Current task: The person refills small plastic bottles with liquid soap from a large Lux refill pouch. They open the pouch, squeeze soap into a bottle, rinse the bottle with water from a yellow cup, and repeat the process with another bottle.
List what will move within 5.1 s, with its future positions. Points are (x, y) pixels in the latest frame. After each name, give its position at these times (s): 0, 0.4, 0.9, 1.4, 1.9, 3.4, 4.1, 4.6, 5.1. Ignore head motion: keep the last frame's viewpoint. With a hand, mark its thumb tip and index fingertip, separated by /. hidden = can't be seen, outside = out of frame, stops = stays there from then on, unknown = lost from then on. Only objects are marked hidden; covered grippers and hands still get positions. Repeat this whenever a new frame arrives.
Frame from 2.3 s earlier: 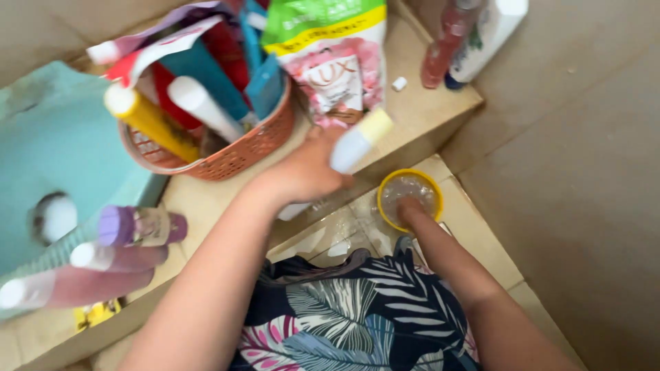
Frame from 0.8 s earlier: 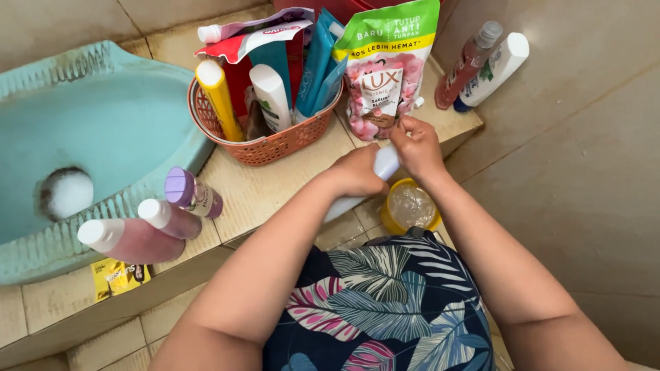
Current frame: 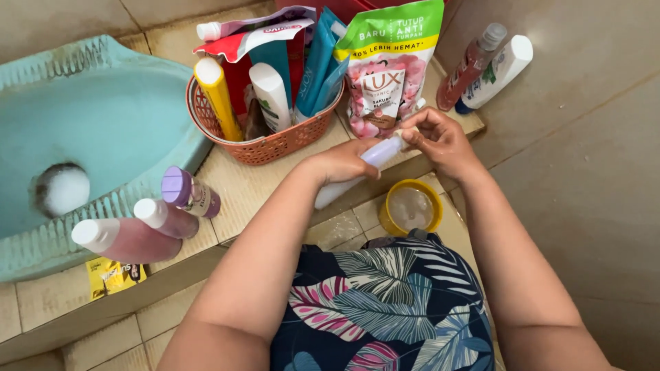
small translucent plastic bottle: (356, 172) (344, 145) (361, 127) (354, 125) (351, 119) (338, 128) stops
pale yellow bottle cap: (406, 138) (424, 129) hidden hidden hidden hidden hidden hidden hidden
green and pink Lux refill pouch: (386, 68) (386, 68) (386, 68) (388, 69) (399, 76) (498, 95) (429, 94) (427, 94) (422, 96)
left hand: (378, 178)/(391, 152) (368, 141)/(365, 125) (387, 144)/(360, 108) (378, 134)/(352, 111) (373, 132)/(349, 95) (479, 155)/(449, 101) (423, 68)/(395, 73) (425, 49)/(395, 65) (411, 58)/(395, 72)
right hand: (400, 134)/(403, 124) (416, 136)/(422, 115) (425, 115)/(432, 89) (395, 78)/(405, 78) (397, 73)/(403, 81) (461, 128)/(475, 99) (425, 124)/(429, 101) (420, 120)/(422, 103) (421, 117)/(422, 103)

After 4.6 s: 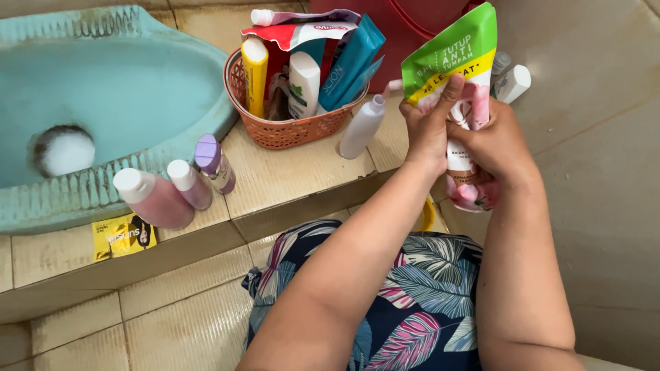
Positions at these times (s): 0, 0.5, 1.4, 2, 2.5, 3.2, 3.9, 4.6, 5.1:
green and pink Lux refill pouch: (463, 103) (457, 104) (454, 102) (452, 106) (448, 108) (446, 106) (442, 107) stops
left hand: (467, 65)/(425, 79) (451, 71)/(423, 84) (434, 74)/(448, 81) (427, 71)/(435, 90) (415, 74)/(435, 91) (411, 74)/(437, 92) (408, 76)/(439, 90) (402, 70)/(437, 82) (424, 59)/(417, 78)
right hand: (444, 129)/(446, 114) (444, 126)/(446, 114) (444, 118)/(444, 113) (443, 108)/(442, 106) (441, 104)/(440, 105) (439, 97)/(438, 103) (441, 93)/(439, 103) (442, 84)/(437, 101) (440, 95)/(437, 111)

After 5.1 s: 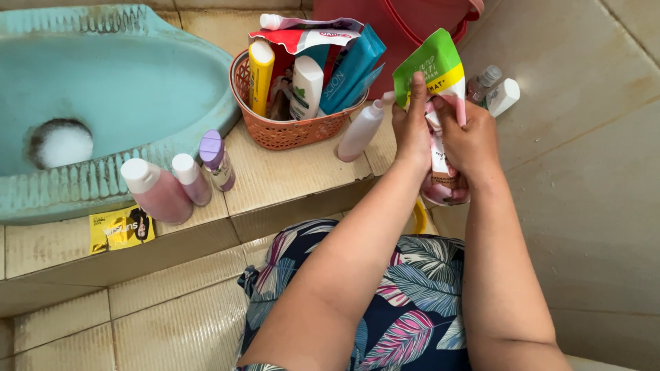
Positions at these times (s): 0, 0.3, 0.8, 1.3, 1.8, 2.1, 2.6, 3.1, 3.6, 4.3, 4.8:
green and pink Lux refill pouch: (437, 111) (435, 110) (436, 110) (434, 110) (435, 108) (434, 110) (433, 110) (431, 109) (436, 117) (449, 135) (496, 112)
left hand: (427, 64)/(417, 84) (414, 73)/(435, 90) (403, 75)/(436, 97) (403, 72)/(433, 92) (398, 70)/(427, 90) (399, 72)/(428, 90) (398, 72)/(430, 92) (394, 75)/(428, 95) (394, 79)/(428, 95) (421, 88)/(428, 96) (466, 178)/(454, 96)
right hand: (439, 101)/(435, 116) (440, 102)/(434, 115) (436, 106)/(438, 115) (432, 109)/(440, 112) (427, 111)/(441, 107) (426, 113)/(443, 106) (420, 115)/(444, 103) (417, 120)/(445, 100) (417, 165)/(452, 120) (417, 193)/(420, 171) (444, 136)/(449, 114)

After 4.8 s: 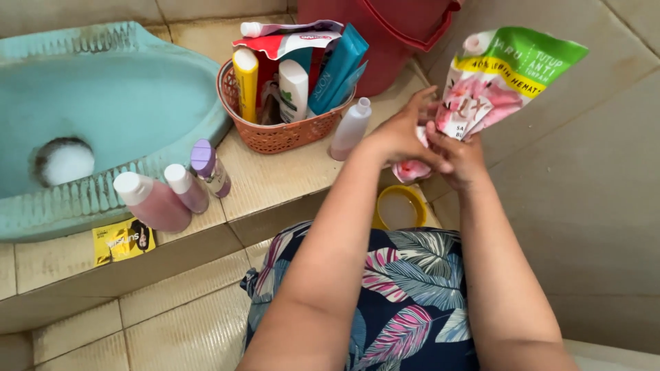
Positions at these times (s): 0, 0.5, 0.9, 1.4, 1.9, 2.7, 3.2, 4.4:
green and pink Lux refill pouch: (476, 101) (484, 94) (467, 94) (445, 102) (431, 105) (428, 107) (428, 106) (428, 101)
left hand: (451, 170)/(435, 88) (443, 181)/(426, 119) (437, 183)/(440, 154) (468, 102)/(405, 75) (456, 87)/(392, 83) (446, 72)/(392, 83) (438, 75)/(392, 88) (429, 74)/(393, 87)
right hand: (427, 129)/(432, 107) (429, 109)/(437, 102) (414, 127)/(434, 114) (422, 144)/(432, 125) (415, 142)/(427, 123) (411, 141)/(424, 125) (412, 129)/(426, 125) (423, 107)/(437, 130)

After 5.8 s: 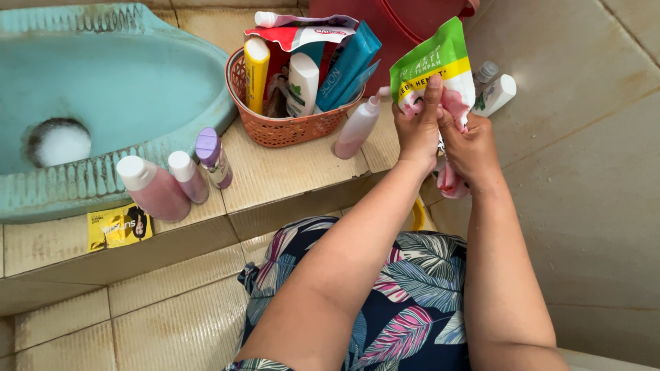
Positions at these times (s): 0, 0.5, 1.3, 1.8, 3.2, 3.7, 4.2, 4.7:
left hand: (450, 68)/(424, 81) (446, 67)/(424, 79) (442, 70)/(426, 78) (434, 70)/(424, 81) (461, 77)/(406, 86) (462, 82)/(402, 89) (460, 85)/(400, 94) (457, 82)/(407, 93)
right hand: (439, 111)/(457, 141) (438, 110)/(455, 140) (440, 111)/(455, 141) (438, 112)/(451, 142) (441, 119)/(448, 142) stops

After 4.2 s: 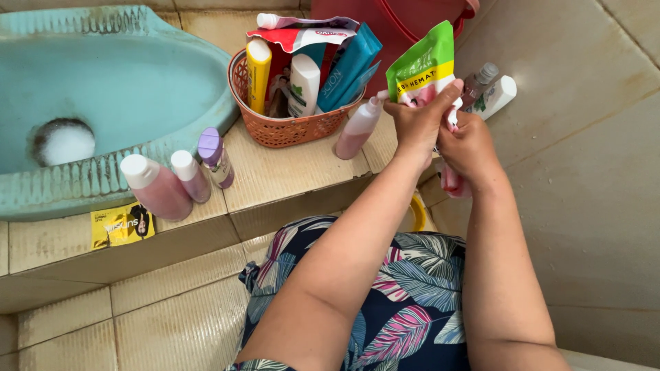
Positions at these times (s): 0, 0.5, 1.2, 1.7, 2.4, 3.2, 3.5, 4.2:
left hand: (460, 85)/(400, 94) (457, 82)/(407, 93) (450, 81)/(412, 93) (445, 82)/(413, 95) (447, 78)/(415, 91) (444, 80)/(414, 91) stops

